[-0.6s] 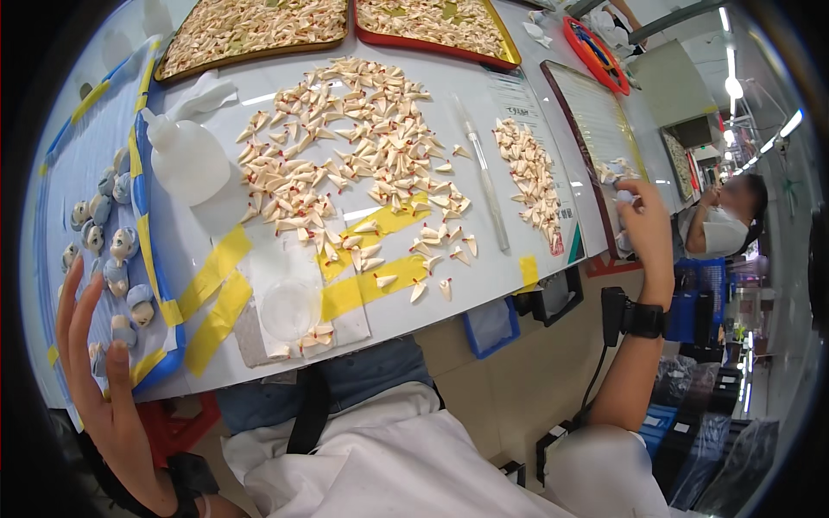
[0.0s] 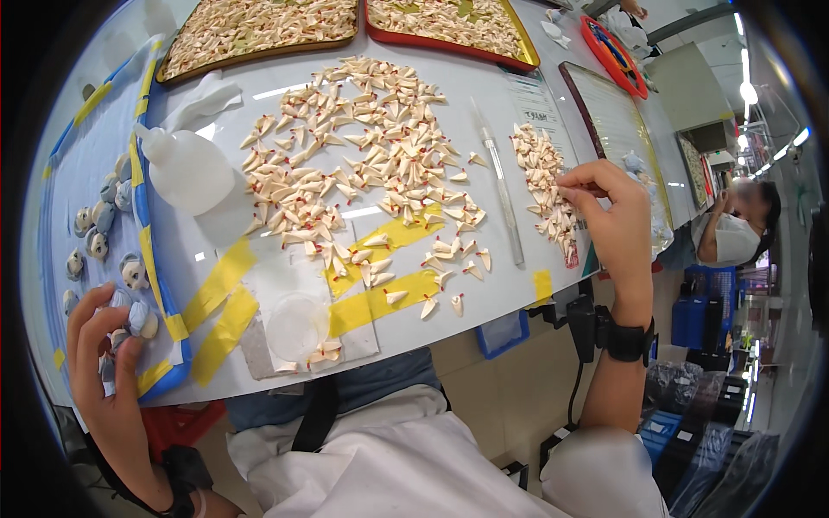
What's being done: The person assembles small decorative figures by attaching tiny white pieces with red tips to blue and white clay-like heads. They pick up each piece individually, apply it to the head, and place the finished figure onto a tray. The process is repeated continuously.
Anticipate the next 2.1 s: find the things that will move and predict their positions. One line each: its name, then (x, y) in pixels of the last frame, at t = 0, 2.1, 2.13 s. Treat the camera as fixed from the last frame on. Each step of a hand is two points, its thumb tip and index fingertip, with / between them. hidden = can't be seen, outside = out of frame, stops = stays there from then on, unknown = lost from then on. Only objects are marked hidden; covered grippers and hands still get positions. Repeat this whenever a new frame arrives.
blue and white doll head: (119, 339) (279, 436) (282, 431)
left hand: (119, 339)/(116, 317) (289, 473)/(251, 411) (291, 472)/(253, 409)
right hand: (574, 194)/(571, 180) (334, 305)/(304, 297) (330, 300)/(300, 292)

